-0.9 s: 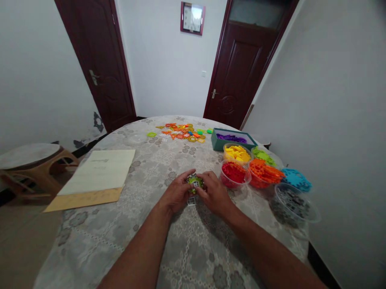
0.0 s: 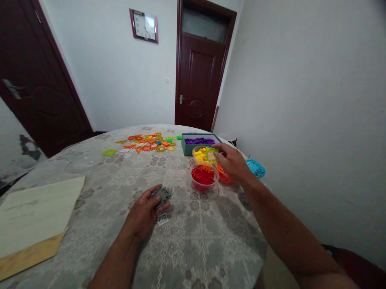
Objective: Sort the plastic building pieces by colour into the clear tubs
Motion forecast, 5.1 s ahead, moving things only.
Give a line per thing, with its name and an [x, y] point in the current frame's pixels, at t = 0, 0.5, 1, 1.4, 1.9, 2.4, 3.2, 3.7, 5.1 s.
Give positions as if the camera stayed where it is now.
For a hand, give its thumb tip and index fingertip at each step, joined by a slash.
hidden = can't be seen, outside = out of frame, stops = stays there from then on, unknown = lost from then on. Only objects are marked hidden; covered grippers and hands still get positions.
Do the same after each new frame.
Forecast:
grey gear piece: [162, 196] [164, 197] [169, 197] [175, 196] [201, 189] [259, 184] [252, 182] [252, 182] hidden
grey gear piece: hidden hidden hidden hidden [164, 199] [164, 196] [168, 201] [176, 206] [256, 187]
left hand: [163, 198]/[161, 186] [166, 197]/[163, 190] [170, 198]/[166, 194] [171, 199]/[169, 195] [165, 194]/[162, 193] [164, 193]/[161, 192] [169, 194]/[168, 194] [173, 196]/[175, 197] [174, 198]/[171, 197]
right hand: [216, 153]/[212, 147] [240, 147]/[240, 145] [193, 174]/[189, 169] [181, 193]/[176, 188] [208, 191]/[200, 183] [262, 184]/[258, 176] [241, 195]/[236, 190] [181, 212]/[179, 199] [275, 203]/[268, 197]

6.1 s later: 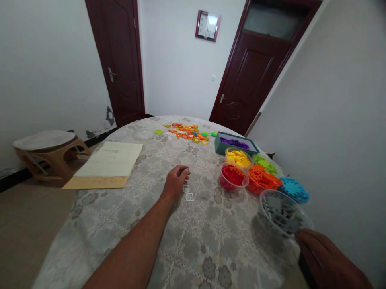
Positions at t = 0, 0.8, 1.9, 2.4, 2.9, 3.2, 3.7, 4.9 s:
clear tub for grey pieces: [283, 217] [173, 183] [169, 166] [185, 156] [195, 151] [198, 153] stops
white square grid piece: [186, 189] [186, 189] [186, 189] [186, 189] [186, 189] [186, 189] [181, 200] [176, 205]
bunch of grey gear pieces: [282, 214] [174, 180] [167, 168] [177, 165] [185, 165] [183, 168] [183, 168] [179, 171]
left hand: [189, 170]/[189, 170] [158, 159]/[159, 161] unknown
right hand: [307, 253]/[295, 240] [188, 193]/[182, 186] [181, 167]/[181, 170] [198, 164]/[198, 164] [208, 160]/[205, 161] stops

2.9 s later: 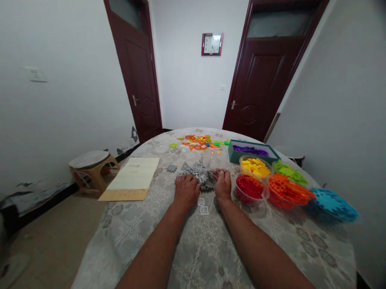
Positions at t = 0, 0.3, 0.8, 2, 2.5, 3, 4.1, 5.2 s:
clear tub for grey pieces: [208, 161] [211, 163] [210, 162] [212, 164] [214, 164] stops
white square grid piece: [201, 201] [201, 201] [197, 212] [190, 216] stops
bunch of grey gear pieces: [198, 176] [196, 180] [196, 180] [193, 182] [194, 182] [194, 179] [189, 183] [187, 180]
left hand: [199, 185]/[198, 184] [192, 194]/[192, 196] [197, 203]/[198, 201] [182, 182]/[182, 179] [187, 190]/[185, 187] [210, 181]/[210, 174] [202, 176]/[199, 166] [197, 206]/[196, 187]

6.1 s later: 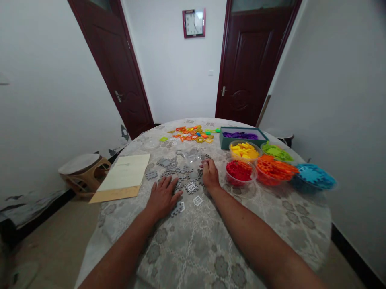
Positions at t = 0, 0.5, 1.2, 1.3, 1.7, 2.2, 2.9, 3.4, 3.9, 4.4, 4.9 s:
clear tub for grey pieces: [194, 156] [189, 154] [317, 210] [317, 214] [303, 212] stops
clear tub for red pieces: [239, 173] [239, 173] [239, 173] [239, 173] [239, 173] [237, 173] [214, 171] [176, 174] [187, 162] [238, 161] [245, 182]
bunch of red gear pieces: [239, 171] [239, 171] [239, 171] [239, 171] [239, 171] [235, 172] [208, 173] [170, 176] [176, 174] [181, 174] [189, 170]
left hand: [178, 191]/[177, 180] [179, 195]/[178, 183] [178, 195]/[179, 184] [177, 195]/[178, 184] [176, 195]/[177, 184] [180, 199]/[180, 186] [172, 190]/[170, 178] [155, 183]/[157, 175] [160, 184]/[160, 176] [165, 186]/[163, 175] [183, 179]/[187, 165]
right hand: [206, 163]/[203, 163] [200, 162]/[197, 162] [340, 240]/[333, 231] [339, 238]/[333, 230] [340, 244]/[327, 224] [245, 187]/[241, 181] [222, 182]/[221, 183] [185, 171]/[185, 172] [193, 167]/[193, 166] [234, 174]/[233, 174] [230, 194]/[226, 184]

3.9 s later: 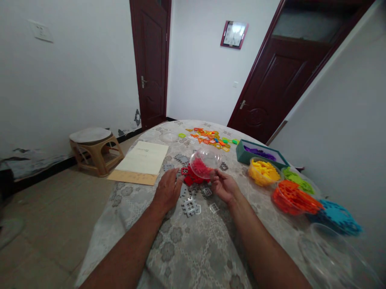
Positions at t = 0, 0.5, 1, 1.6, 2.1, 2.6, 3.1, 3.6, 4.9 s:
clear tub for red pieces: [204, 164] [261, 177] [268, 201] [264, 201] stops
bunch of red gear pieces: [198, 173] [203, 174] [209, 172] [204, 176] [201, 174] [205, 175] [204, 178] [204, 177] [202, 174]
left hand: [181, 179]/[180, 170] [186, 182]/[186, 171] [202, 180]/[208, 167] [193, 167]/[198, 159] [187, 162]/[188, 153] [197, 201]/[203, 187] [189, 181]/[191, 176] [188, 182]/[187, 178] [206, 166]/[206, 160]
right hand: [215, 171]/[216, 170] [264, 190]/[261, 190] [263, 210]/[258, 199] [203, 221]/[197, 217] [203, 218]/[197, 216] [203, 217]/[197, 216] [205, 211]/[198, 205] [199, 216]/[193, 206] [202, 207]/[201, 194]

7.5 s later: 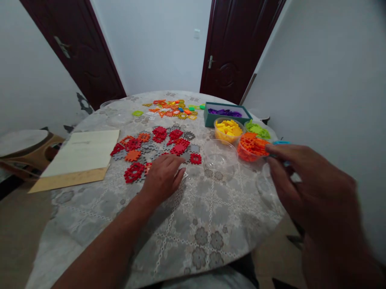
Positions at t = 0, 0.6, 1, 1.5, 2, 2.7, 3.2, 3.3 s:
clear tub for orange pieces: [252, 149] [246, 148] [250, 148] [248, 148] [255, 142] [162, 144] [144, 148] [146, 141]
bunch of red gear pieces: [156, 150] [140, 154] stops
left hand: [184, 170]/[186, 164] [168, 164]/[169, 159] [168, 164]/[170, 159] [168, 164]/[170, 160] [169, 164]/[171, 160] [122, 148]/[126, 140] unknown

